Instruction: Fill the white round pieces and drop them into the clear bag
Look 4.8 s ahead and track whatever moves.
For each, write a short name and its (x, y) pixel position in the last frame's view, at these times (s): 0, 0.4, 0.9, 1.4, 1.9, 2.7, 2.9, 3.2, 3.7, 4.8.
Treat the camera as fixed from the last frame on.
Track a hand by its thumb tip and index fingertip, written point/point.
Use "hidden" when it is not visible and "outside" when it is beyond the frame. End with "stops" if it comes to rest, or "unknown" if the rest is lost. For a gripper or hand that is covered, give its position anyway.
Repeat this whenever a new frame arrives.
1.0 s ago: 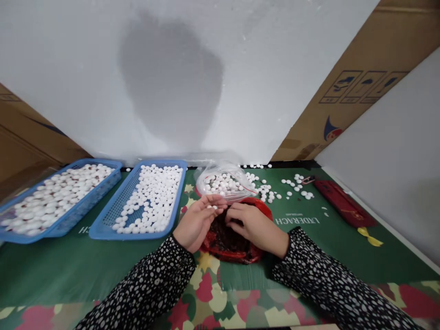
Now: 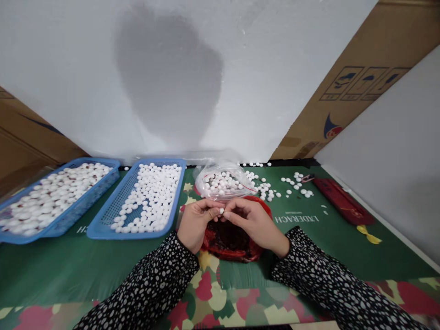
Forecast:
left hand: (224, 208)/(224, 207) (223, 210)/(225, 209) (215, 197)/(211, 200) (209, 202)/(208, 197) (215, 209)/(231, 209) (218, 204)/(215, 204) (219, 205)/(217, 204) (216, 201)/(216, 197) (217, 203)/(216, 199) (219, 204)/(217, 199)
right hand: (225, 213)/(225, 218) (224, 212)/(226, 218) (224, 205)/(219, 198) (223, 199)/(222, 197) (231, 183)/(223, 180) (235, 189)/(233, 184) (234, 191)/(231, 185) (232, 192)/(229, 188) (230, 193)/(226, 190) (225, 188)/(218, 187)

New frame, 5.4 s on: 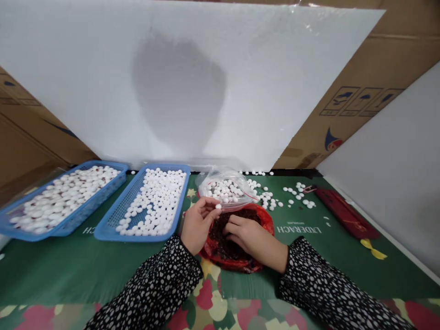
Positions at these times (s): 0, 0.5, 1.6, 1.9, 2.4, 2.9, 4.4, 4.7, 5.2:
white round piece: (219, 207) (222, 207) (226, 215) (225, 215) hidden hidden hidden hidden hidden
left hand: (222, 209)/(219, 204) (225, 209)/(223, 206) (229, 215)/(227, 215) (228, 215)/(226, 215) (226, 215)/(221, 213) (166, 218)/(165, 201) (172, 218)/(175, 211) (165, 210)/(171, 209) (149, 197)/(144, 203)
right hand: (229, 234)/(226, 238) (233, 224)/(231, 226) (233, 215)/(228, 214) (232, 215)/(226, 213) (231, 217)/(225, 212) (237, 202)/(225, 199) (232, 240)/(229, 227) (227, 231)/(225, 230) (231, 226)/(228, 232)

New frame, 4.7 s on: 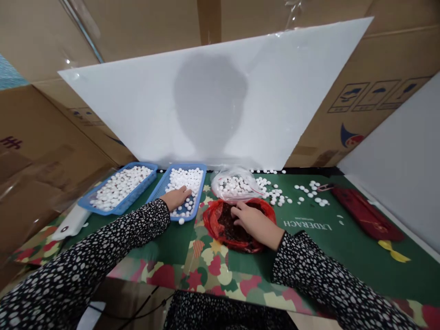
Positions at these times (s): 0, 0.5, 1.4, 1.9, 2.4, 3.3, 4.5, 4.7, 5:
handful of white round pieces: hidden (162, 194) (199, 279) (225, 207) (225, 210) (224, 205) stops
left hand: (185, 200)/(190, 200) (174, 188)/(170, 192) (215, 268)/(212, 275) (233, 194)/(235, 195) (232, 198)/(234, 198) (234, 200)/(235, 198) (235, 201)/(234, 205) stops
right hand: (235, 219)/(234, 218) (239, 216)/(236, 221) (239, 221)/(237, 221) (238, 217)/(238, 220) (241, 208)/(249, 211) (242, 205)/(242, 204) (239, 208)/(239, 208) stops

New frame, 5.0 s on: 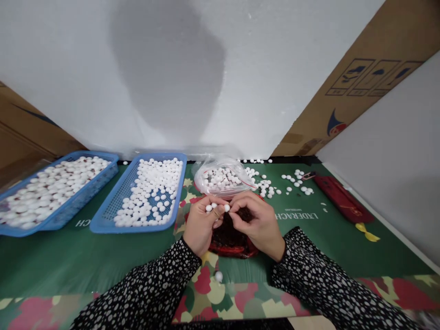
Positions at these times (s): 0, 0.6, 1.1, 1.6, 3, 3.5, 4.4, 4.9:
handful of white round pieces: (211, 207) (208, 205) (206, 246) (208, 246) (210, 206) (210, 209) (213, 211) (214, 212)
white round piece: (219, 276) (219, 276) (219, 276) (227, 245) (227, 205) (227, 209) hidden hidden
left hand: (230, 205)/(226, 207) (226, 204)/(222, 205) (224, 253)/(226, 260) (228, 245)/(229, 246) (229, 205)/(227, 206) (230, 208)/(225, 211) (221, 199)/(224, 201) (222, 200)/(224, 199)
right hand: (233, 212)/(233, 214) (230, 211)/(225, 205) (233, 210)/(227, 211) (231, 219)/(231, 223) (233, 209)/(234, 210) (231, 211)/(229, 207) (229, 217)/(223, 220) (228, 213)/(228, 211)

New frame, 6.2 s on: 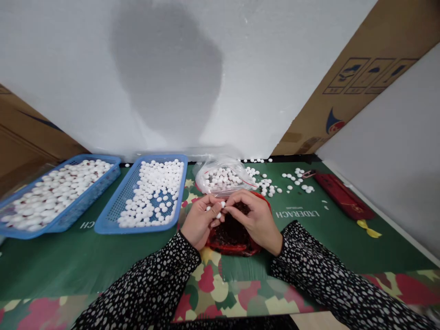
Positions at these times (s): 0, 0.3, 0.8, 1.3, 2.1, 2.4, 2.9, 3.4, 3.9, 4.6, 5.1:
handful of white round pieces: (214, 213) (213, 214) (208, 207) (210, 213) (216, 216) (215, 214) (212, 207) (207, 215) (205, 208) (209, 212) (209, 211)
left hand: (226, 203)/(220, 208) (228, 205)/(220, 210) (224, 200)/(222, 199) (222, 197)/(222, 198) (225, 201)/(223, 205) (226, 202)/(222, 206) (224, 199)/(218, 201) (219, 195)/(220, 201) (221, 199)/(222, 194) (217, 194)/(217, 198) (215, 192)/(215, 195)
right hand: (227, 206)/(228, 210) (227, 211)/(221, 205) (233, 203)/(226, 201) (230, 211)/(231, 214) (230, 205)/(230, 207) (228, 205)/(229, 208) (226, 203)/(221, 200) (230, 223)/(225, 220) (231, 212)/(228, 215) (231, 209)/(230, 210) (223, 227)/(218, 223)

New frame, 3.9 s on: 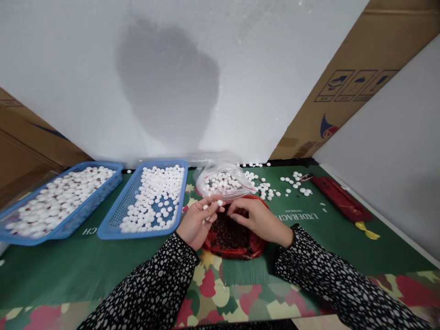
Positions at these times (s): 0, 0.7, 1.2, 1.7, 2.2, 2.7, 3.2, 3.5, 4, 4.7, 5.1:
handful of white round pieces: (206, 212) (209, 216) (210, 215) (208, 214) (209, 208) (212, 210) (213, 212) (212, 212) (208, 209) (206, 211) (212, 224)
white round piece: (220, 203) (215, 202) (214, 199) (218, 202) (220, 204) (226, 209) (226, 210) (225, 211) (221, 208) hidden hidden
left hand: (221, 203)/(222, 198) (217, 198)/(218, 202) (216, 197)/(215, 200) (221, 202)/(218, 201) (224, 207)/(220, 202) (229, 211)/(226, 208) (229, 212)/(227, 209) (228, 212)/(226, 210) (224, 207)/(221, 208) (221, 202)/(219, 199) (221, 201)/(222, 197)
right hand: (231, 216)/(228, 218) (231, 213)/(230, 214) (224, 231)/(219, 227) (229, 220)/(229, 219) (232, 211)/(232, 210) (233, 207)/(232, 208) (233, 209)/(232, 211) (233, 211)/(229, 212) (227, 213)/(224, 208) (227, 188)/(223, 184) (231, 197)/(225, 194)

